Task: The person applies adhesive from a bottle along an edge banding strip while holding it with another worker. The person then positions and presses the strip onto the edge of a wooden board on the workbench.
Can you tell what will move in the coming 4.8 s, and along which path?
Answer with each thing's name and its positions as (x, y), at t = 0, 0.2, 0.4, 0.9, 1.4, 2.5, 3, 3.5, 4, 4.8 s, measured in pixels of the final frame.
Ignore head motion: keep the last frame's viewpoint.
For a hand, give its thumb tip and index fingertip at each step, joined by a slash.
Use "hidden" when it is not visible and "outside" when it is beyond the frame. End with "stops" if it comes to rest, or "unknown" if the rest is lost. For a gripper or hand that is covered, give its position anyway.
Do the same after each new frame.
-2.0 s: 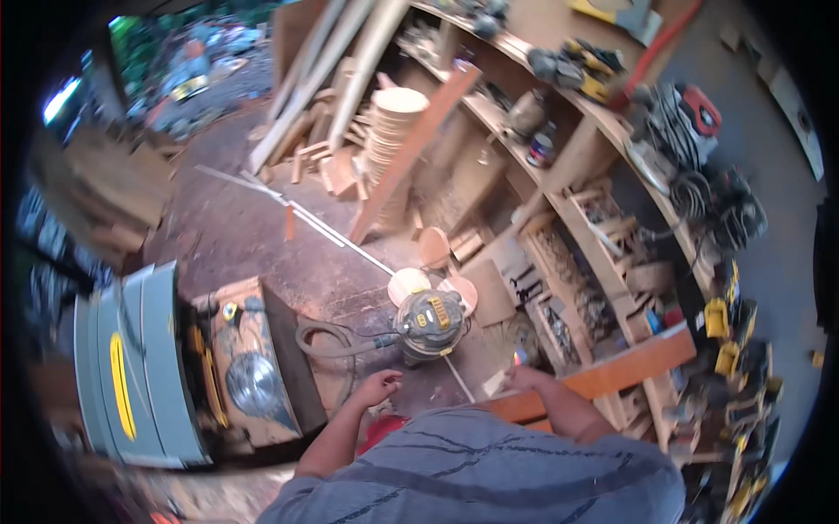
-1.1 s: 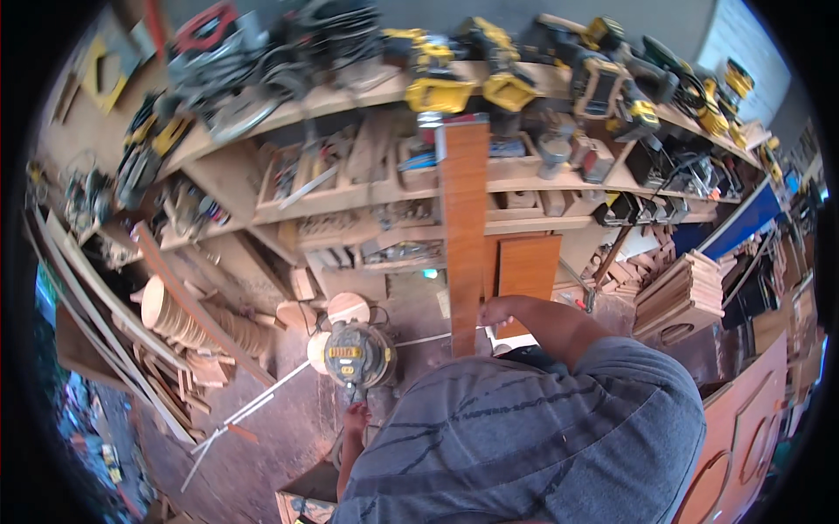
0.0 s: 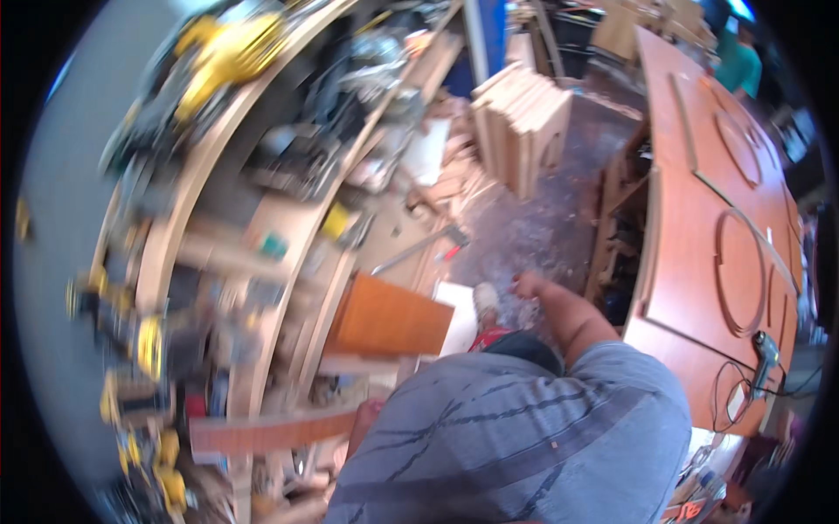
long brown edge banding strip: hidden hidden (722, 111) (722, 111) (722, 111) (722, 111) (722, 111) (722, 111) (744, 95) (736, 40)
left hand: (378, 397)/(385, 396) (393, 338)/(398, 340) (411, 268)/(410, 273) (458, 195)/(459, 200) (520, 121)/(519, 126) (640, 52)/(637, 52) (706, 98)/(710, 101) (724, 117)/(728, 115) (742, 96)/(743, 97) unknown
right hand: (508, 289)/(513, 276) (511, 267)/(516, 258) (533, 208)/(533, 209) (617, 135)/(611, 136) (657, 102)/(653, 104) (687, 86)/(690, 92) (677, 82)/(684, 92) (685, 108)/(690, 119) (679, 110)/(684, 121) (721, 57)/(739, 64)

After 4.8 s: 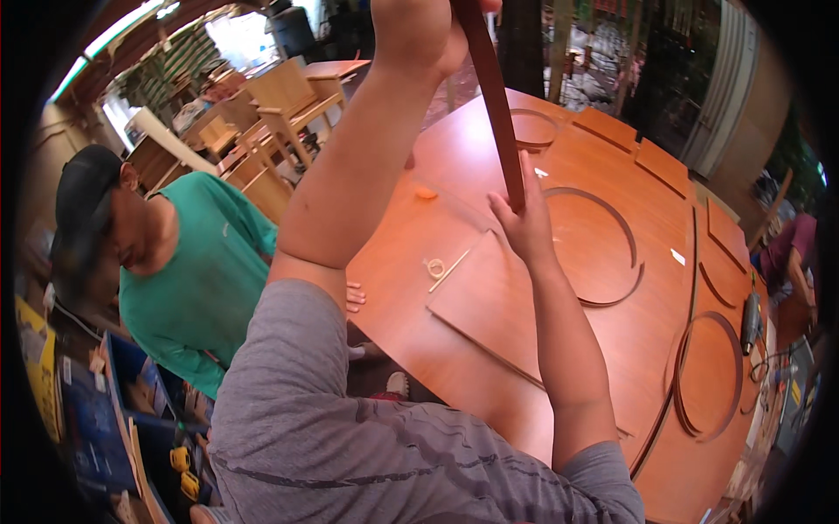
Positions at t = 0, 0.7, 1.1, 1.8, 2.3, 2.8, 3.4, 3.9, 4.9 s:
long brown edge banding strip: (499, 111) (443, 174) (365, 187) (359, 256) (357, 249) (344, 249) (339, 229) (325, 225) (323, 152)
left hand: outside (240, 60)/(243, 56) (279, 117)/(281, 118) (297, 141)/(301, 142) (315, 136)/(320, 135) (326, 147)/(331, 148) (333, 140)/(342, 142) (342, 131)/(349, 133) (372, 105)/(380, 104)
right hand: (489, 193)/(524, 152) (565, 303)/(586, 253) (479, 287)/(502, 236) (444, 302)/(479, 265) (422, 297)/(461, 267) (394, 284)/(426, 249) (364, 244)/(389, 258) (331, 244)/(351, 240) (278, 221)/(292, 229)

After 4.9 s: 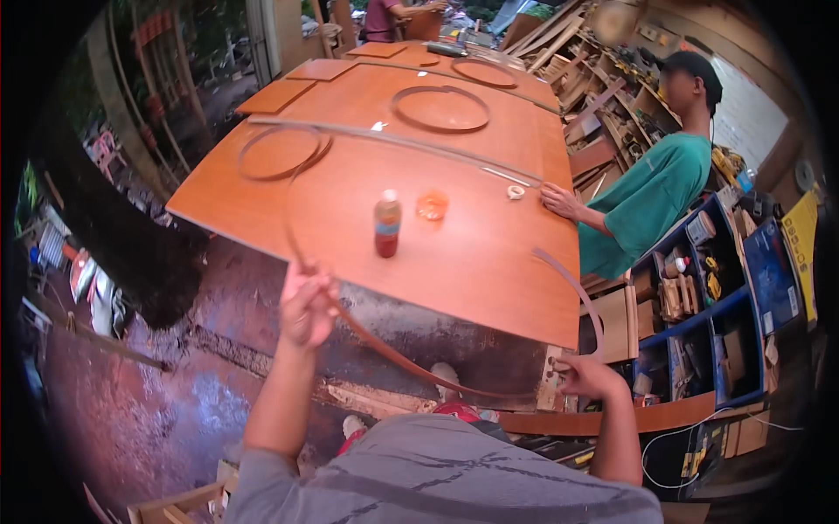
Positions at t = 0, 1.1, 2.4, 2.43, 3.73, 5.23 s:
long brown edge banding strip: (439, 383) (405, 414) (487, 476) (489, 475) (494, 431) (517, 457)
plastic adhesive bottle with blue label: (387, 224) (387, 224) (387, 224) (387, 224) (459, 309) (489, 308)
left hand: (315, 276)/(310, 259) (406, 378)/(408, 365) (470, 458)/(480, 448) (464, 438)/(474, 428) (487, 327)/(486, 275) (514, 331)/(509, 274)
right hand: (563, 391)/(558, 358) (549, 345)/(496, 318) (546, 404)/(538, 373) (548, 403)/(536, 376) (531, 343)/(497, 371) (570, 355)/(534, 389)

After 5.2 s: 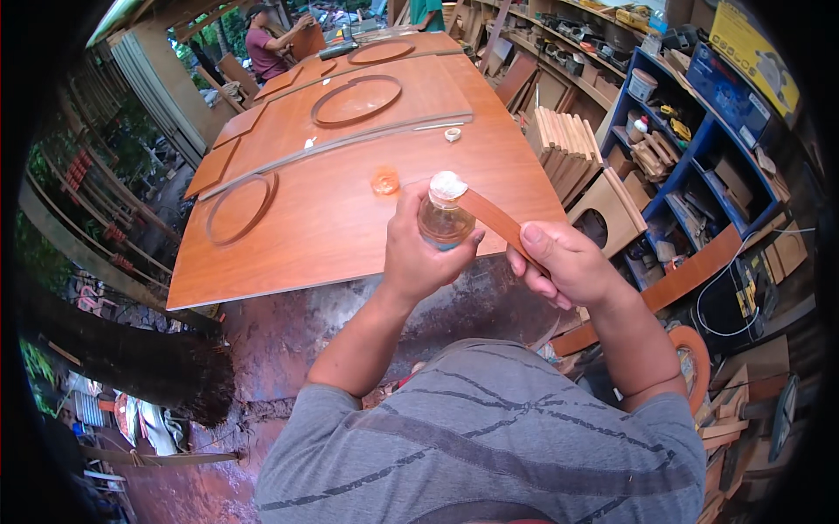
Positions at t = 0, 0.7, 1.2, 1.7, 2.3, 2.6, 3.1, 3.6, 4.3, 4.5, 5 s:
long brown edge banding strip: (540, 341) (491, 321) (526, 272) (546, 286) (538, 289) (551, 289) hidden hidden (548, 271) (550, 238) (614, 278)
plastic adhesive bottle with blue label: (444, 220) (473, 240) (494, 273) (501, 282) (497, 285) (505, 292) (473, 304) (466, 273) (472, 257) (474, 257) (554, 278)
left hand: (478, 230)/(447, 185) (492, 254)/(473, 205) (504, 280)/(495, 239) (506, 287)/(504, 246) (513, 297)/(503, 256) (516, 305)/(513, 266) (505, 331)/(528, 291) (512, 289)/(520, 245) (510, 275)/(520, 237) (508, 239)/(519, 202) (566, 237)/(566, 213)
right hand: (529, 219)/(522, 269) (518, 222)/(515, 257) (535, 252)/(530, 284) (552, 269)/(550, 302) (542, 277)/(542, 299) (519, 297)/(531, 264) (532, 335)/(525, 282) (559, 281)/(559, 213) (549, 274)/(552, 216) (554, 244)/(558, 204) (605, 242)/(597, 210)

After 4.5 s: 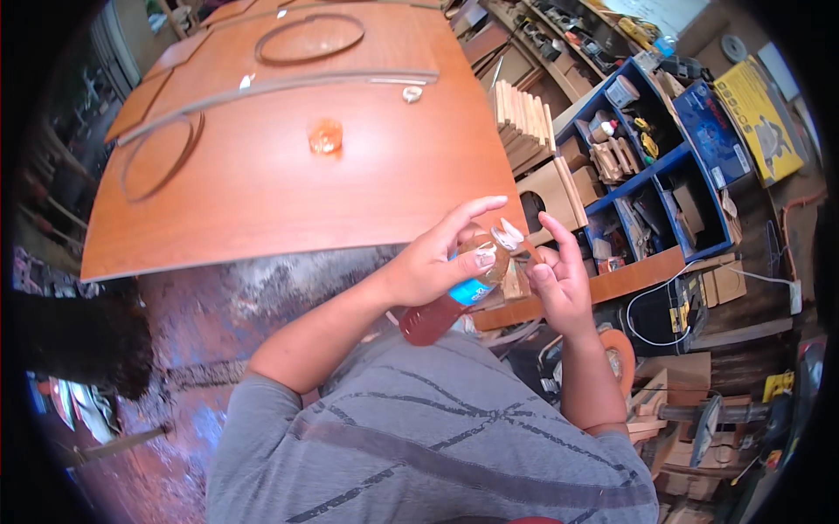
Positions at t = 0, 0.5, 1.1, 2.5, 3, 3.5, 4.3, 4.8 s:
long brown edge banding strip: (530, 255) (582, 303) (608, 278) hidden (544, 73) (536, 11) (526, 14) (509, 38)
plastic adhesive bottle with blue label: (459, 288) (516, 302) (542, 250) (560, 80) (515, 29) (506, 5) (493, 2) (475, 23)
left hand: (493, 259)/(507, 212) (545, 256)/(545, 224) (559, 196)/(548, 179) (562, 53)/(557, 49) (516, 5)/(510, 3) outside outside (480, 14)/(481, 18)
right hand: (536, 266)/(543, 217) (580, 265)/(576, 225) (581, 245)/(583, 204) (697, 100)/(680, 60) (525, 68)/(521, 61) (541, 20)/(535, 16) outside/(504, 1) (486, 28)/(483, 33)

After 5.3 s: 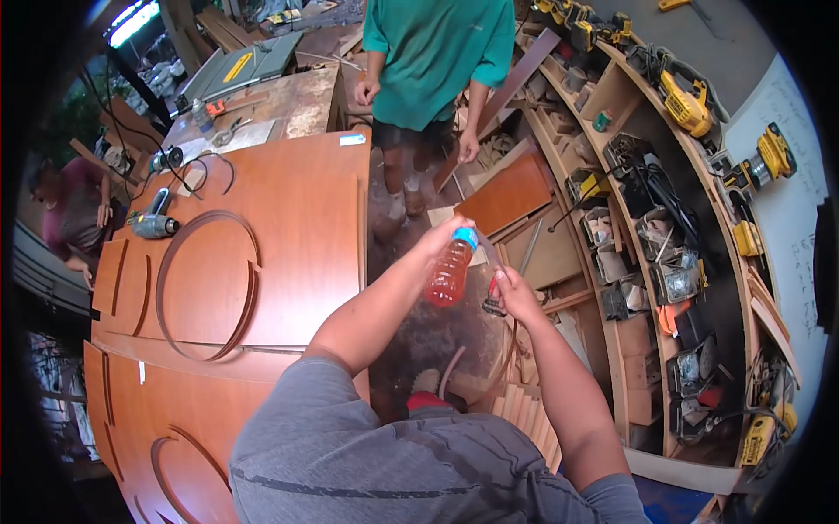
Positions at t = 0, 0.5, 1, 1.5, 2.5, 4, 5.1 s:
long brown edge banding strip: (509, 354) (493, 354) (509, 349) (526, 364) (557, 360) (615, 351) (592, 398)
plastic adhesive bottle with blue label: (451, 269) (444, 238) (451, 247) (485, 262) (497, 262) (562, 363) (554, 461)
left hand: (470, 217)/(472, 228) (473, 191)/(476, 200) (482, 208)/(487, 219) (517, 228)/(520, 243) (534, 225)/(538, 236) (603, 321)/(602, 325) (597, 433)/(592, 432)
right hand: (499, 272)/(495, 268) (501, 266)/(491, 269) (508, 282)/(500, 293) (533, 299)/(525, 308) (550, 321)/(549, 312) (589, 499)/(598, 486) outside

